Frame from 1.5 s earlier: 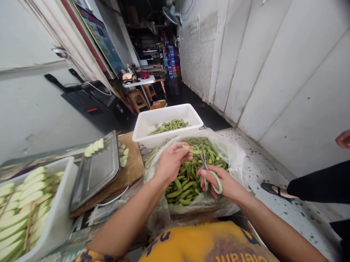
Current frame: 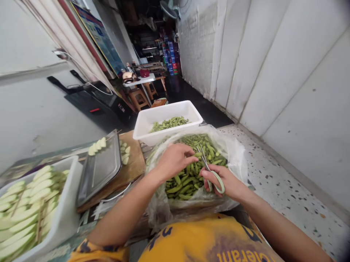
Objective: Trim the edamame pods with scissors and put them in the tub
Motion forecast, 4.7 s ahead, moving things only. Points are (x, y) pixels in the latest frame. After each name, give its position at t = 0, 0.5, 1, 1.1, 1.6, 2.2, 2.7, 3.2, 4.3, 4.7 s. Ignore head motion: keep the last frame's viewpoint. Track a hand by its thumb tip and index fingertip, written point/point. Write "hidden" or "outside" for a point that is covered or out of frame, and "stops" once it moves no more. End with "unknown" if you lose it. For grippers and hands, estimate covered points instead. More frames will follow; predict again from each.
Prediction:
scissors with pale green handles: (208, 170) (208, 168) (206, 168) (206, 168) (213, 168) (215, 166) (210, 168) (209, 168) (208, 168) (224, 165)
green edamame pod: (197, 155) (190, 148) (194, 153) (194, 154) hidden hidden hidden hidden hidden hidden
green edamame pod: hidden hidden hidden hidden hidden (198, 158) (196, 155) (186, 150) hidden hidden
left hand: (197, 158)/(195, 158) (196, 152)/(191, 153) (198, 150)/(189, 155) (199, 151)/(190, 156) (183, 149)/(183, 146) (199, 157)/(200, 157) (202, 153)/(200, 164) (199, 150)/(194, 155) (188, 144)/(188, 148) (176, 128)/(178, 122)
right hand: (200, 171)/(202, 179) (199, 170)/(202, 177) (197, 170)/(199, 176) (197, 170)/(199, 176) (207, 167)/(204, 175) (210, 167)/(205, 172) (201, 172)/(203, 176) (202, 170)/(203, 175) (199, 168)/(202, 177) (220, 163)/(212, 170)

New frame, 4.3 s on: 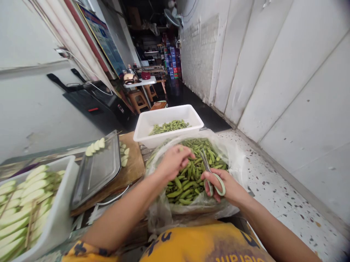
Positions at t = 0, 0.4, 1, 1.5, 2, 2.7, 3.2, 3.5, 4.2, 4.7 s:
scissors with pale green handles: (209, 172) (225, 170) (215, 173) (213, 174) (213, 175) (213, 173) (215, 173) (218, 168) (214, 173) (214, 174)
green edamame pod: hidden hidden (203, 158) (202, 162) (200, 167) (203, 160) (200, 157) hidden hidden hidden
left hand: (191, 148)/(190, 152) (178, 131)/(180, 126) (201, 157)/(202, 160) (202, 164)/(204, 168) (201, 168)/(200, 171) (206, 163)/(198, 161) (199, 161)/(200, 154) (199, 161)/(198, 159) (200, 160)/(202, 163) (205, 164)/(205, 167)
right hand: (202, 172)/(203, 181) (222, 167)/(214, 175) (210, 171)/(209, 180) (206, 178)/(206, 182) (203, 181)/(212, 190) (206, 175)/(208, 187) (206, 174)/(209, 183) (215, 167)/(208, 175) (207, 174)/(209, 185) (206, 175)/(209, 185)

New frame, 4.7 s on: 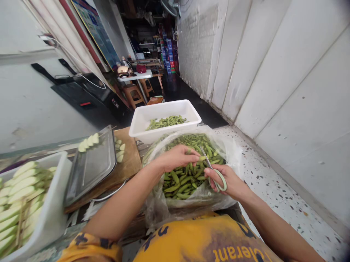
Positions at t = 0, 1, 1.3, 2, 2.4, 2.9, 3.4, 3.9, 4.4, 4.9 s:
scissors with pale green handles: (211, 169) (209, 166) (207, 166) (212, 167) (220, 168) (216, 171) (208, 174) (207, 174) (209, 169) (211, 168)
green edamame pod: hidden hidden hidden hidden hidden (186, 154) (197, 155) (197, 161) (198, 153) (196, 153)
left hand: (203, 159)/(202, 162) (200, 155)/(193, 152) (201, 158)/(193, 156) unknown
right hand: (203, 170)/(206, 179) (201, 166)/(203, 175) (199, 166)/(200, 175) (207, 165)/(201, 174) (217, 165)/(209, 172) (210, 171)/(205, 178) (201, 176)/(201, 183) (198, 179)/(206, 188) (204, 168)/(203, 179) (203, 168)/(206, 179)

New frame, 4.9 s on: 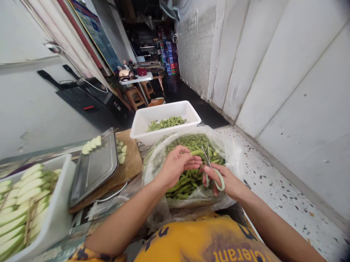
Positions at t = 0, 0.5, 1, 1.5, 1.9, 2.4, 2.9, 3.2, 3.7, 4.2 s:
green edamame pod: hidden hidden (193, 154) (197, 153) (200, 161) (197, 149) (193, 147) hidden hidden hidden
green edamame pod: hidden hidden hidden hidden hidden hidden hidden hidden (187, 150) (199, 157)
left hand: (194, 154)/(189, 153) (190, 150)/(186, 150) (194, 155)/(194, 153) (199, 149)/(199, 152) (204, 159)/(201, 163) (196, 146)/(191, 149) (188, 139)/(184, 142) (160, 112)/(157, 105) (187, 156)/(187, 157) (197, 157)/(201, 158)
right hand: (202, 167)/(205, 179) (204, 166)/(204, 175) (211, 163)/(205, 171) (205, 168)/(205, 176) (201, 172)/(209, 181) (202, 168)/(205, 180) (204, 166)/(205, 177) (208, 166)/(204, 175) (205, 166)/(203, 175) (200, 171)/(205, 180)

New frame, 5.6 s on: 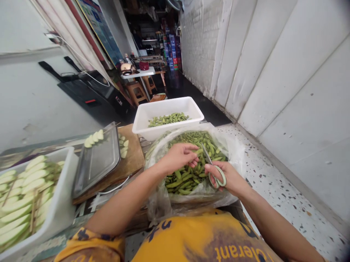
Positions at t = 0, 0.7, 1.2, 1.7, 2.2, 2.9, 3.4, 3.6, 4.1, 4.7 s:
green edamame pod: hidden (187, 147) (198, 154) (200, 154) (192, 146) hidden hidden hidden hidden hidden
green edamame pod: hidden hidden hidden hidden hidden hidden (186, 151) (195, 152) (200, 154) (198, 146)
left hand: (199, 154)/(199, 149) (194, 149)/(194, 154) (202, 156)/(201, 154) (202, 157)/(200, 155) (204, 152)/(198, 153) (165, 118)/(164, 110) (185, 153)/(186, 152) (197, 153)/(195, 153) (203, 155)/(200, 160) (201, 148)/(196, 149)

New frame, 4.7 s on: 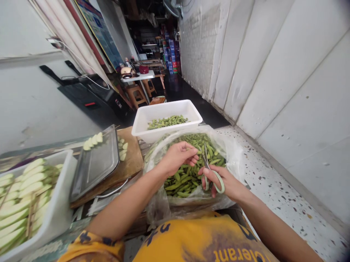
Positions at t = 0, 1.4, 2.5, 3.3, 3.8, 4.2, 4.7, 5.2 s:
left hand: (200, 150)/(195, 151) (196, 156)/(194, 162) (200, 153)/(193, 152) (192, 146)/(189, 144) (188, 161)/(187, 158) (197, 153)/(195, 161) (202, 157)/(197, 167) (196, 143)/(192, 145)

